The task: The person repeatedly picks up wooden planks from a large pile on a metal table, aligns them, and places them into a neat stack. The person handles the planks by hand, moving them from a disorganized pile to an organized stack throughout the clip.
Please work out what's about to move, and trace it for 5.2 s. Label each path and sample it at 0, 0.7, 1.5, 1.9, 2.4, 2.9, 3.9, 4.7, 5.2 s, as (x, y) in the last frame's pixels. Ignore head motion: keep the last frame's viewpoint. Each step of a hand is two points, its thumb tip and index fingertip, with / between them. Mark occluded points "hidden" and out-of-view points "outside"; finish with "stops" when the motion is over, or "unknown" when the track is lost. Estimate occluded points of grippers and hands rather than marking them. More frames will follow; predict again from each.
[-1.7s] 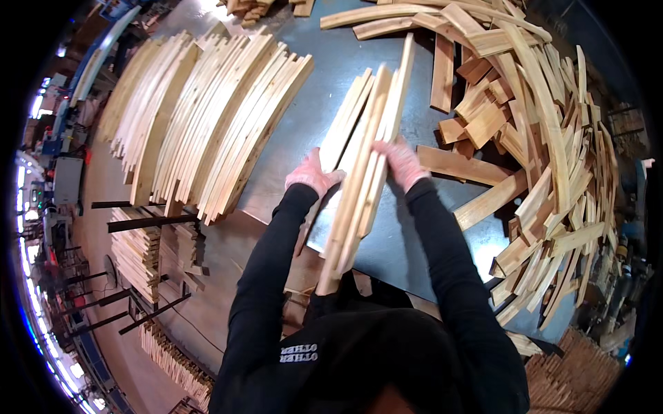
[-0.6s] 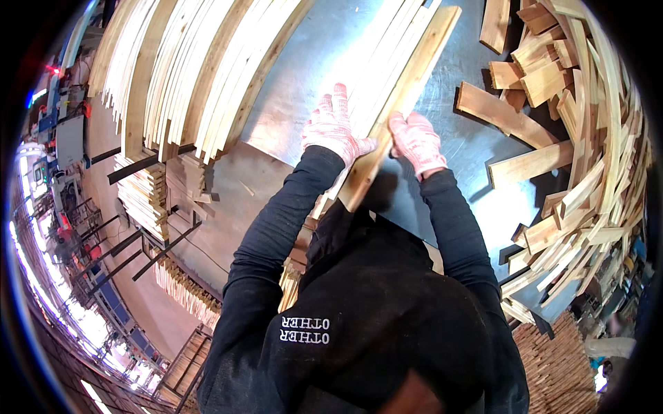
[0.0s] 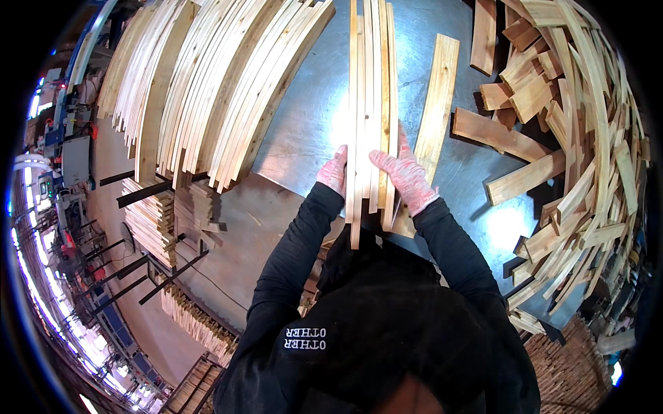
bundle of pale wooden planks: (372, 114) (299, 94) (269, 106) stops
wide knotty wooden plank: (433, 126) (433, 126) (433, 126) (433, 126) (433, 126) (433, 126) (341, 44) hidden hidden
yellowish curved wooden plank: hidden (323, 82) (196, 148) (189, 202) (153, 220) (377, 76) (348, 123) hidden hidden
pale curved wooden plank: hidden hidden hidden hidden (289, 106) (397, 86) (361, 120) hidden hidden
small bundle of curved planks: hidden hidden hidden hidden hidden hidden hidden (309, 100) (167, 79)
left hand: (342, 145)/(356, 144) (295, 168)/(266, 132) (258, 248)/(239, 225) (250, 217)/(238, 210) (222, 236)/(200, 227) (409, 176)/(373, 134) (342, 181)/(324, 161) (296, 194)/(267, 169) (167, 139)/(144, 119)
right hand: (371, 152)/(394, 122) (288, 142)/(317, 119) (323, 90)/(331, 81) (321, 4)/outside outside (395, 200)/(403, 187) (459, 98)/(447, 82) (347, 119)/(370, 96) (304, 86)/(344, 76)

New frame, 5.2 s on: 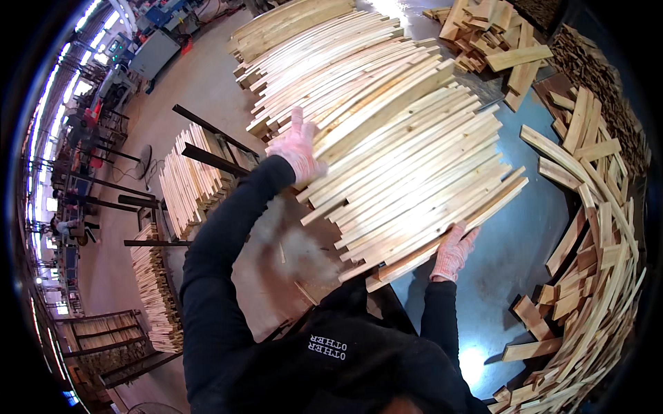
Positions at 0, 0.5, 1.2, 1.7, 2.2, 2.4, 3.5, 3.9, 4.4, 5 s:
small bundle of curved planks: (368, 112) (288, 130) (158, 209) (155, 204) hidden hidden hidden hidden hidden hidden
bunch of tan wooden planks: hidden hidden hidden hidden hidden hidden (502, 383) (511, 383) (507, 385) (520, 396)
broad yellowish wooden plank: hidden hidden hidden hidden hidden hidden (540, 408) (541, 410) (518, 394) hidden
left hand: (322, 165)/(308, 119) (276, 195)/(255, 156) (171, 227)/(156, 230) (165, 210)/(156, 214) (345, 316)/(372, 302) (408, 321)/(429, 304) (509, 396)/(508, 388) (503, 406)/(507, 395) (497, 411)/(501, 399) outside/(514, 407)
right hand: (456, 221)/(477, 230) (462, 240)/(467, 231) (284, 110)/(289, 98) (374, 165)/(384, 151) (415, 254)/(426, 249) (432, 283)/(437, 276) (526, 398)/(542, 396) (536, 402)/(542, 409) outside outside

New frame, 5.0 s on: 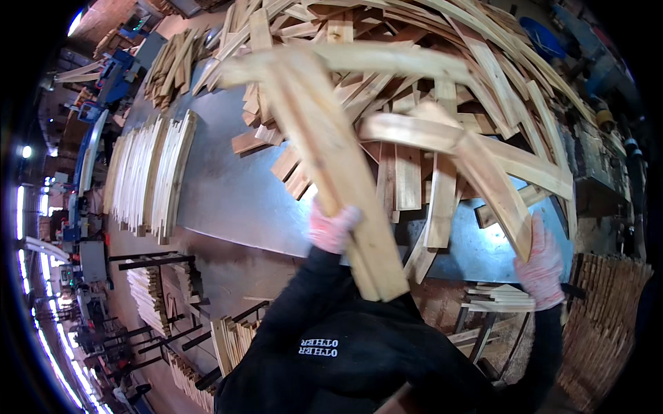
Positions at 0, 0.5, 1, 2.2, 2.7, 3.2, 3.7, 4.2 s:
bunch of tan wooden planks: (334, 171) (200, 214) (208, 213) (174, 170) (197, 182) (190, 183) stops
pair of tan wooden planks: (485, 181) (316, 98) (263, 120) hidden hidden hidden hidden hidden
long curved tan plank: (352, 59) (352, 59) (236, 123) (204, 129) stops
curved reddish-grain plank: hidden hidden hidden (209, 80) (230, 91) stops
yellowish knotty wooden plank: hidden hidden hidden hidden (183, 76) (181, 118) (186, 120) (182, 139)
flat yellowish wooden slat: hidden hidden (260, 43) (260, 43) (260, 43) (260, 43) (239, 36) (184, 128)
left hand: (348, 205)/(330, 185) (199, 218)/(202, 206) (206, 237)/(218, 214) (182, 186)/(176, 173) (198, 214)/(192, 197) (185, 164)/(189, 154) (191, 160)/(192, 149) (186, 156)/(197, 148)
right hand: (525, 256)/(539, 211) (295, 101)/(263, 85) (229, 121)/(219, 110) (204, 108)/(199, 80) (199, 93)/(195, 70) (228, 73)/(243, 50) (223, 15)/outside (236, 103)/(243, 79)

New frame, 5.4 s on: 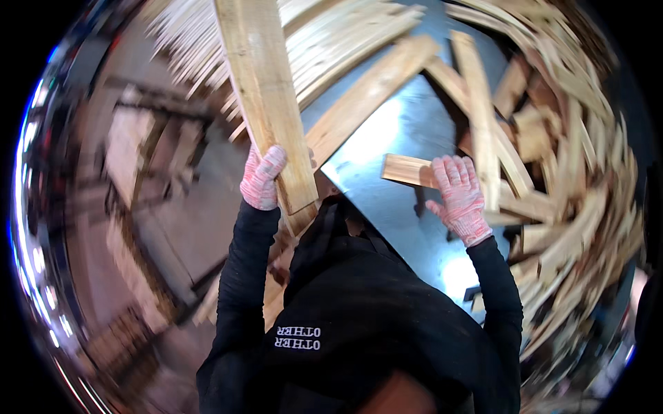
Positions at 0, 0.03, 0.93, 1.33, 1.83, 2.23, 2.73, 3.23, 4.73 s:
bunch of tan wooden planks: (365, 98) (365, 98) (365, 98) (365, 98) (365, 98) (367, 114) (376, 126) (365, 128) (366, 131)
long curved tan plank: (492, 129) (492, 129) (492, 129) (492, 129) (492, 129) (492, 129) (492, 129) (515, 129) hidden
curved reddish-grain plank: (480, 114) (480, 114) hidden hidden (477, 109) (460, 167) (392, 128) hidden hidden
yellowish knotty wooden plank: (264, 93) (237, 112) (243, 315) (246, 273) (276, 126) (378, 120) hidden hidden hidden
flat yellowish wooden slat: (271, 103) (244, 123) (231, 324) hidden hidden hidden hidden hidden hidden
long brown wooden plank: (456, 181) (451, 178) hidden hidden (470, 188) (470, 188) (470, 188) (470, 188) (400, 149)
left hand: (279, 150)/(289, 127) (260, 169)/(268, 145) (255, 294)/(261, 302) (246, 268)/(251, 271) (287, 219)/(281, 196) (333, 159)/(306, 116) (364, 185)/(333, 137) (339, 173)/(322, 130) (338, 160)/(331, 133)
right hand: (433, 202)/(440, 160) (426, 199)/(430, 158) (322, 241)/(305, 232) (335, 240)/(323, 221) (480, 137)/(484, 122) (449, 181)/(432, 172) (362, 166)/(379, 158) (528, 171)/(539, 158) (389, 164)/(406, 161)

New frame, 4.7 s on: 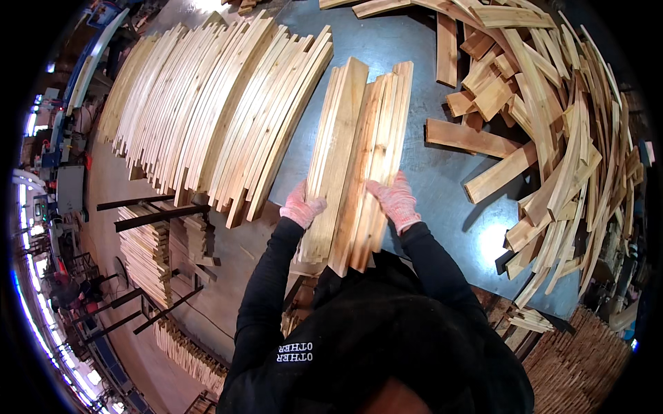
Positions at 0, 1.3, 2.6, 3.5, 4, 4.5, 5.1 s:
bunch of tan wooden planks: (337, 166) (352, 151) (188, 86) hidden hidden hidden hidden
few curved wooden planks: hidden hidden (304, 152) (350, 163) (402, 212) (383, 138) (332, 149)
left hand: (325, 203)/(310, 180) (325, 183)/(332, 181) (183, 140)/(155, 112) (191, 123)/(170, 91) (357, 200)/(375, 164) (375, 185)/(372, 156) (311, 184)/(337, 170)
right hand: (370, 184)/(385, 173) (348, 170)/(364, 156) (180, 112)/(188, 88) (348, 161)/(388, 154) (428, 217)/(420, 189) (345, 182)/(387, 149) (354, 128)/(375, 107)

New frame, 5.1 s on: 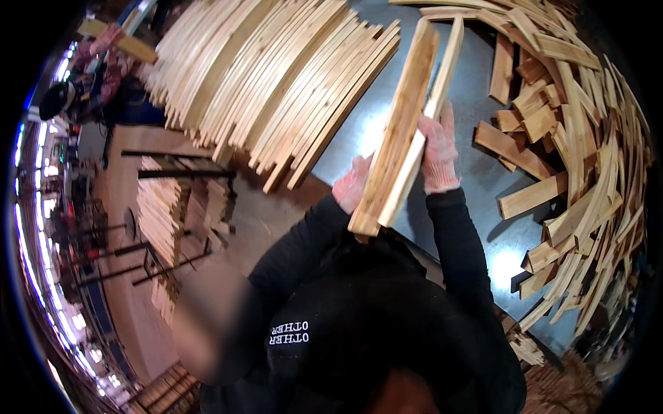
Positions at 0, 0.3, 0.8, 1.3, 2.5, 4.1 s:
few curved wooden planks: (406, 129) (303, 121) (99, 214) (108, 230) (152, 168) hidden
reddish wooden plank: (394, 129) (333, 119) (202, 207) (155, 249) hidden hidden
left hand: (367, 162)/(390, 155) (358, 180)/(330, 116) (164, 227)/(148, 197) (151, 259)/(145, 251) (171, 176)/(171, 180) (502, 150)/(499, 142)
right hand: (416, 119)/(436, 105) (341, 102)/(359, 72) (152, 208)/(150, 170) (138, 213)/(143, 203) (230, 236)/(230, 215) (572, 156)/(591, 123)

